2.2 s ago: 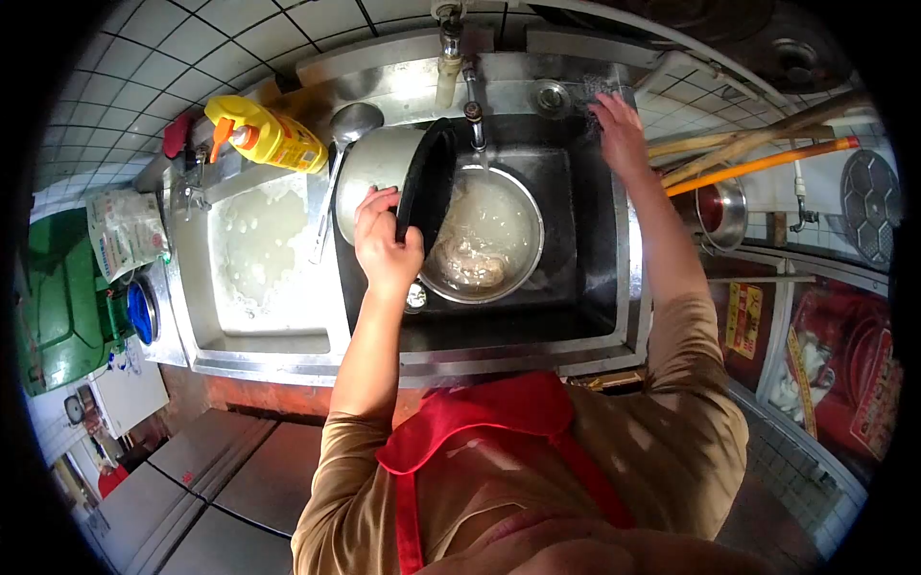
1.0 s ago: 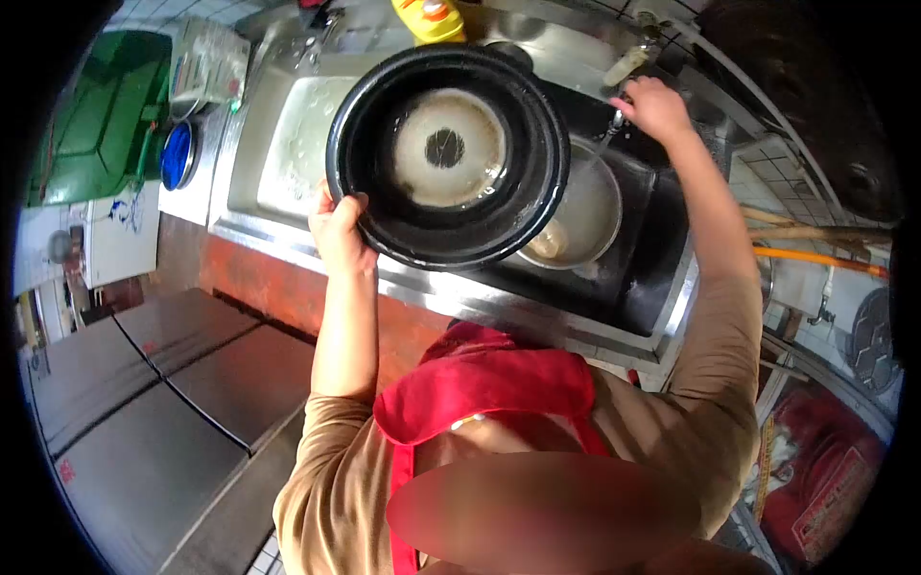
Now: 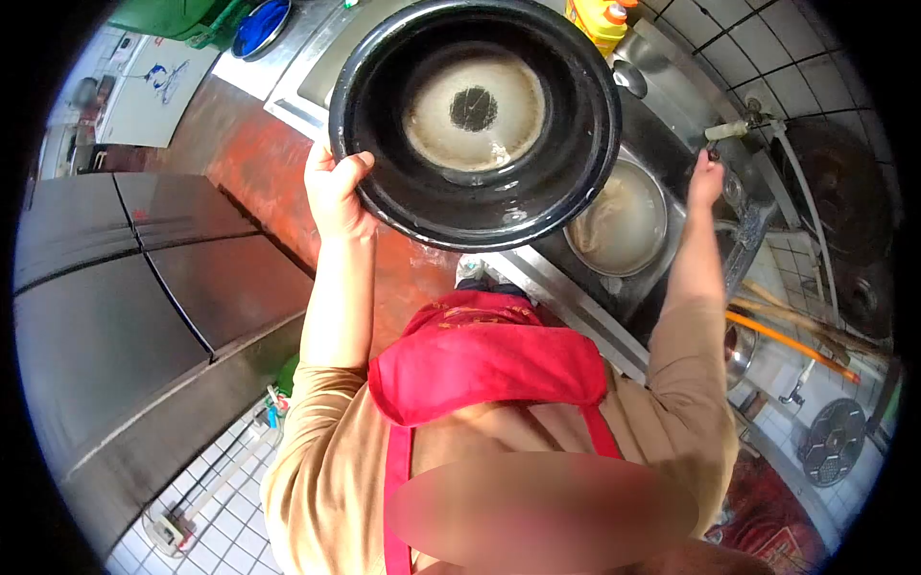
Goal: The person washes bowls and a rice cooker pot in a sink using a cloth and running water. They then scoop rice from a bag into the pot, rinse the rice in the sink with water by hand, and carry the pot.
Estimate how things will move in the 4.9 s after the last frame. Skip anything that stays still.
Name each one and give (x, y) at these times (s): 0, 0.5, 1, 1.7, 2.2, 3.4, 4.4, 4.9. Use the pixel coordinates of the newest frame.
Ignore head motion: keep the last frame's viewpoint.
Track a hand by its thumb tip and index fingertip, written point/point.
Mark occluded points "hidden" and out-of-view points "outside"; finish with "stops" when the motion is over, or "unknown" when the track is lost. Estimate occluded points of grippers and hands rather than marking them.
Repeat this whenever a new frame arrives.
black rice cooker inner pot: (475, 121) (405, 161) (340, 220) (306, 228) (286, 248) (285, 255) (230, 284) (198, 263)
large steel basin: (619, 218) (619, 218) (610, 214) (601, 232) (634, 225) (599, 226) (599, 226) hidden
beige dishcloth: (593, 223) (593, 223) (589, 212) hidden hidden (668, 231) outside outside
left hand: (362, 157)/(357, 130) (321, 219)/(307, 198) (277, 286)/(262, 270) (253, 291)/(242, 282) (243, 309)/(234, 302) (244, 309)/(236, 305) (210, 328)/(203, 323) (185, 301)/(178, 297)
right hand: (701, 150)/(705, 166) (609, 238)/(615, 214) (572, 257)/(576, 244) (614, 242)/(608, 237) (678, 241)/(668, 232) (697, 228)/(692, 224) outside (391, 30)/(385, 32)

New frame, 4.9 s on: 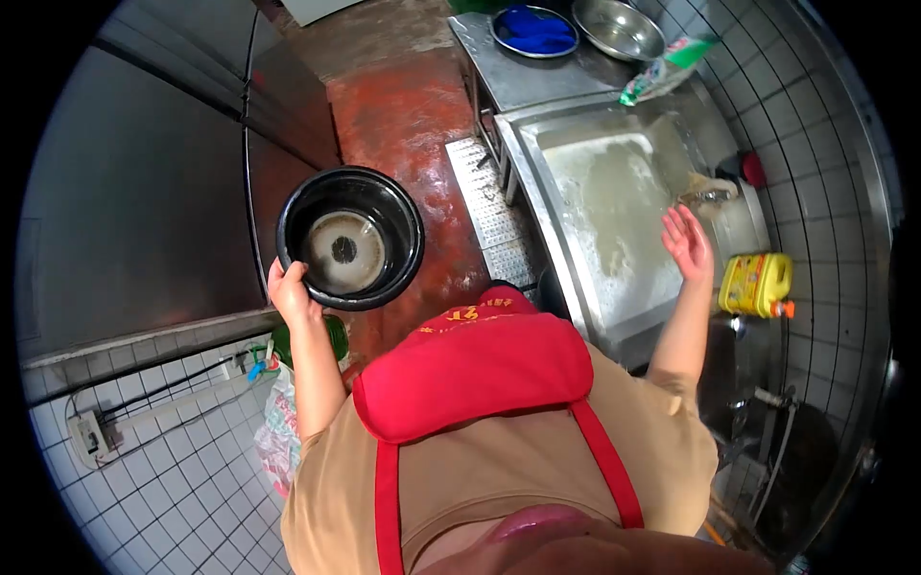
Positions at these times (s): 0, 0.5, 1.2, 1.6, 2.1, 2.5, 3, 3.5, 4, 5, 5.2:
black rice cooker inner pot: (350, 239) (328, 136) (292, 47) outside outside outside outside outside outside outside outside
left hand: (303, 266)/(296, 256) (288, 138)/(284, 129) (262, 43)/(260, 39) outside outside outside outside outside outside outside outside
right hand: (689, 221)/(681, 212) (578, 147)/(577, 144) (380, 19)/(382, 24) outside outside outside outside outside outside outside outside

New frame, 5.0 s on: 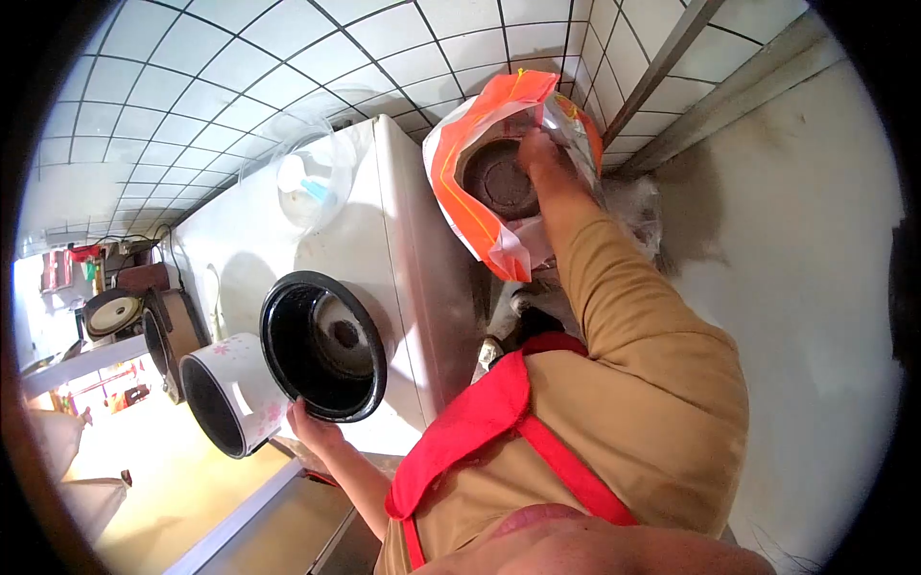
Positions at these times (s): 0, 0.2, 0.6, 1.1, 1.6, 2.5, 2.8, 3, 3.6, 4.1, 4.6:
orange and white rice bag: (504, 170) (504, 170) (504, 154) (511, 181) (508, 185) (489, 188) (487, 188) (479, 196) (454, 219) (459, 225) (453, 246)
small steel bowl: (502, 178) (500, 179) hidden hidden hidden (535, 149) (526, 154) (526, 163) (527, 177) (536, 181) (534, 214)
left hand: (298, 402)/(293, 390) (273, 382)/(249, 378) (477, 235)/(489, 211) (483, 278)/(488, 270) (511, 284)/(499, 288) (481, 280)/(477, 270) (472, 288)/(467, 283) (471, 288)/(468, 280) (470, 300)/(462, 260) (452, 300)/(447, 263) (439, 301)/(449, 282)
right hand: (521, 144)/(529, 138) (512, 141)/(514, 138) (486, 140)/(487, 141) (534, 167)/(531, 168) (506, 186)/(501, 188) (522, 187)/(514, 183) (520, 193)/(505, 175) (541, 201)/(536, 189) (546, 226)/(530, 211) (567, 229)/(557, 212) (574, 264)/(574, 259)

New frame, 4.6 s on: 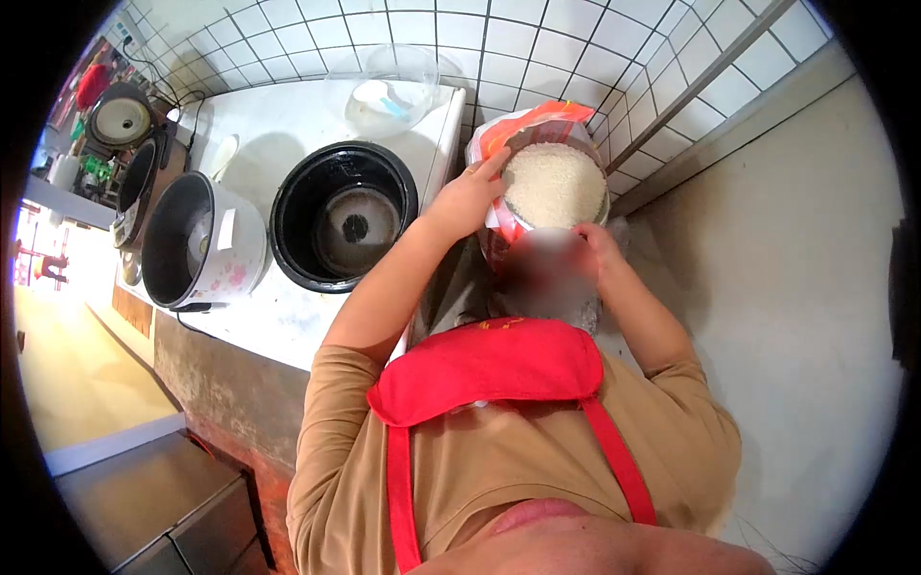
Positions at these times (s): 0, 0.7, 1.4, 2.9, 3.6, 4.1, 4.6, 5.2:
orange and white rice bag: (525, 155) (499, 177) (488, 183) stops
small steel bowl: (554, 187) (561, 187) (360, 180) (554, 157) hidden hidden (563, 160) (428, 163)
left hand: (487, 198)/(500, 187) (459, 181)/(468, 168) (267, 164)/(293, 152) (298, 232)/(288, 213) (304, 237)/(294, 216) (301, 238)/(289, 217) (305, 237)/(293, 214) (290, 235)/(286, 218)
right hand: (571, 231)/(570, 229) (594, 229)/(587, 221) (404, 191)/(397, 183) (581, 158)/(592, 141) (523, 173)/(522, 165) (550, 160)/(540, 161) (586, 186)/(580, 185) (475, 183)/(472, 171)

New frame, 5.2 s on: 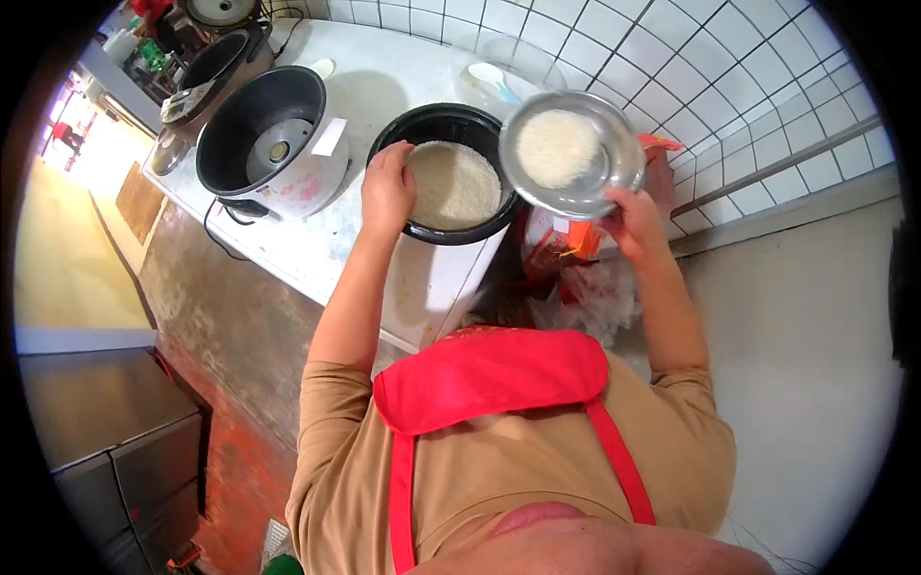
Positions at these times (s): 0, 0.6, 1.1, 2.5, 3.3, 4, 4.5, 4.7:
black rice cooker inner pot: (446, 174) (445, 175) (445, 175) (236, 443) (172, 471) (165, 540) (173, 571) outside
small steel bowl: (571, 155) (543, 120) (658, 196) hidden hidden hidden hidden hidden
left hand: (405, 167)/(410, 149) (382, 187)/(354, 167) (395, 193)/(399, 198) (246, 488)/(245, 484) (182, 499)/(181, 496) (171, 554)/(171, 551) outside outside
right hand: (610, 187)/(602, 177) (588, 167)/(599, 131) (691, 224)/(706, 208) (209, 419)/(211, 429) (148, 477)/(149, 481) (147, 556)/(151, 559) outside outside

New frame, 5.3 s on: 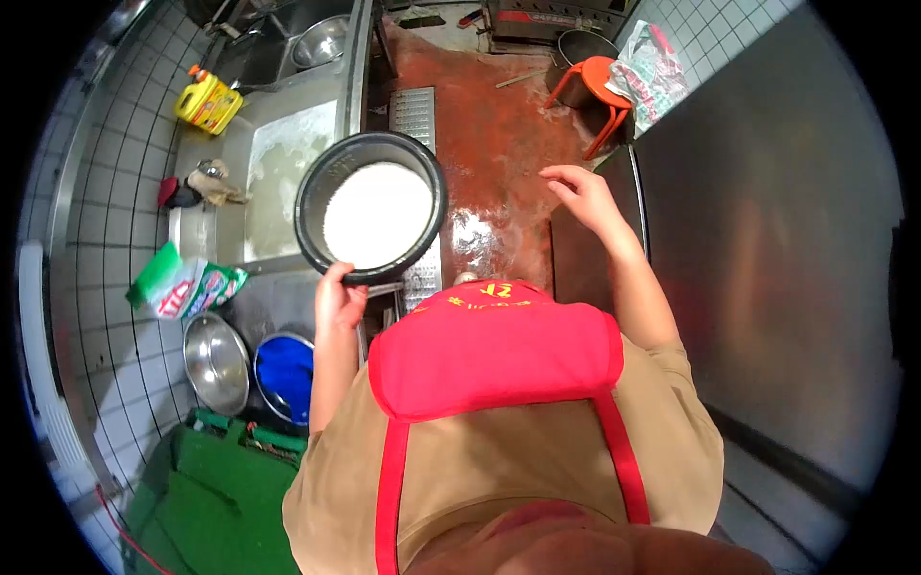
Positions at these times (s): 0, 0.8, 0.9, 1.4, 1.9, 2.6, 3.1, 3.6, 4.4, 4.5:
black rice cooker inner pot: (371, 207) (311, 39) (303, 40) (293, 32) (279, 30) (271, 37) stops
left hand: (349, 263)/(348, 260) (307, 64)/(305, 65) (303, 63)/(301, 63) (297, 44)/(300, 44) (291, 33)/(291, 34) (286, 38)/(286, 39) stops
right hand: (552, 186)/(547, 175) outside outside outside (242, 36)/(250, 32) (246, 33)/(245, 33) (246, 32)/(242, 33) (288, 46)/(274, 54) stops

